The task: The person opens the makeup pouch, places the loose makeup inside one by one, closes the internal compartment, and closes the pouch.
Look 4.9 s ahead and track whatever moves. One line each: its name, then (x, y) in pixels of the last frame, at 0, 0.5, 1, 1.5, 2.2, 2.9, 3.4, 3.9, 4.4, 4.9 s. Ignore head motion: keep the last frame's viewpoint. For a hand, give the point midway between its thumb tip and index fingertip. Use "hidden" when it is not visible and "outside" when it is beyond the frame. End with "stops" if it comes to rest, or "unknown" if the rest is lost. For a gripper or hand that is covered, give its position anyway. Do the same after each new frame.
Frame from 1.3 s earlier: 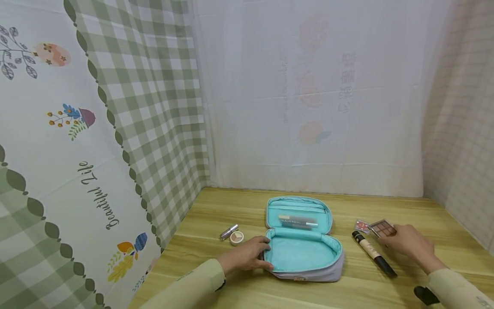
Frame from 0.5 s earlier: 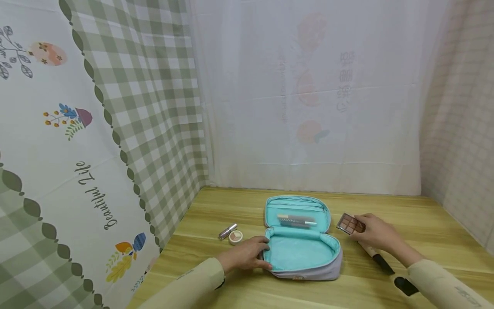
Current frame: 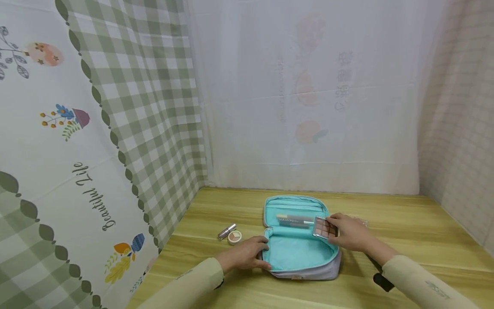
brown eyeshadow palette: (325, 229) (303, 241) (301, 247) stops
right hand: (332, 233) (309, 244) (307, 250) (307, 249) (304, 249) (314, 235) (332, 224) (364, 213) (385, 217) (380, 222)

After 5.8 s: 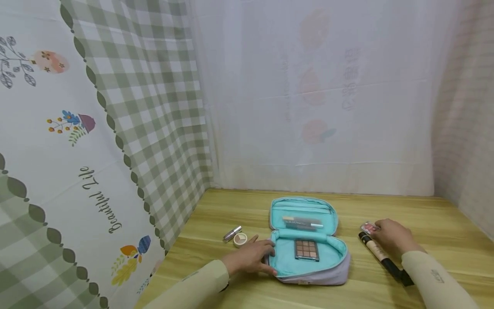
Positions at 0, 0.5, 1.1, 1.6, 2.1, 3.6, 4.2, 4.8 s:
small clear pink blush compact: (370, 228) (374, 228) (380, 229) (354, 228) (331, 240) (325, 253) stops

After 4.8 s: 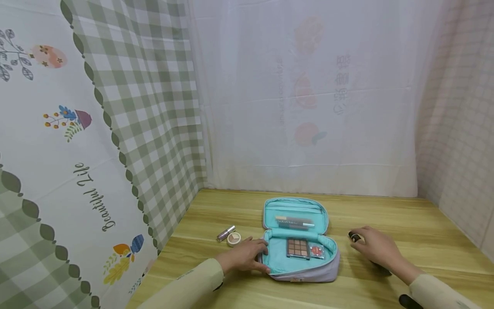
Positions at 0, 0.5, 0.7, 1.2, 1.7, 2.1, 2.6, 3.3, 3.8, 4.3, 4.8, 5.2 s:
beige and black foundation tube: (369, 253) (369, 253) (369, 253) (372, 251) (373, 251) (371, 249) (361, 238) (343, 229) (324, 232) (312, 238) (307, 251) (307, 260)
right hand: (358, 239) (373, 248) (375, 253) (380, 256) (381, 256) (380, 251) (369, 240) (350, 234) (332, 236) (319, 242) (313, 253) (314, 263)

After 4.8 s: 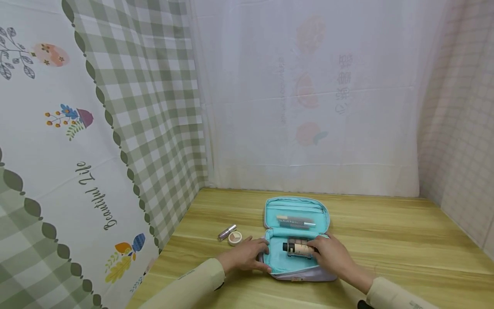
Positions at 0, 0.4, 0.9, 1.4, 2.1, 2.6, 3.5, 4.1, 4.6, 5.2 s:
beige and black foundation tube: (308, 251) (308, 260) stops
left hand: (275, 265) (274, 266) (274, 266) (275, 265) (272, 257) (252, 243) (235, 235) (230, 233) stops
right hand: (314, 252) (315, 263) (324, 267) (330, 266) (330, 251) (333, 256) (330, 251) (329, 254) stops

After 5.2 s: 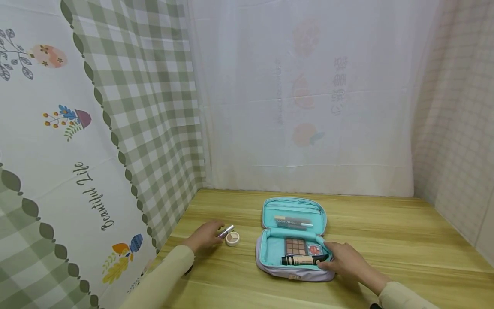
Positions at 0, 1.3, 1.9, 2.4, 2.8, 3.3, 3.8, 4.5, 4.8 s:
silver lipstick tube: (225, 233) (222, 227) (231, 218) (255, 228) (264, 236) (269, 241) (271, 251) (275, 255) (274, 255)
left hand: (228, 236) (226, 232) (233, 224) (255, 232) (265, 239) (270, 243) (271, 252) (274, 258) (273, 257)

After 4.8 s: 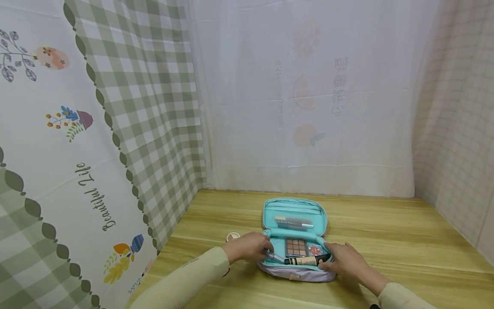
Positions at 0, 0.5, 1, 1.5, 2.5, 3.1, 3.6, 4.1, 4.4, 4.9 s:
silver lipstick tube: (275, 256) (275, 254) (281, 251) stops
left hand: (274, 257) (275, 251) (285, 250) (283, 243) (257, 231) (241, 227) (238, 229) (240, 235) (240, 240) (241, 242)

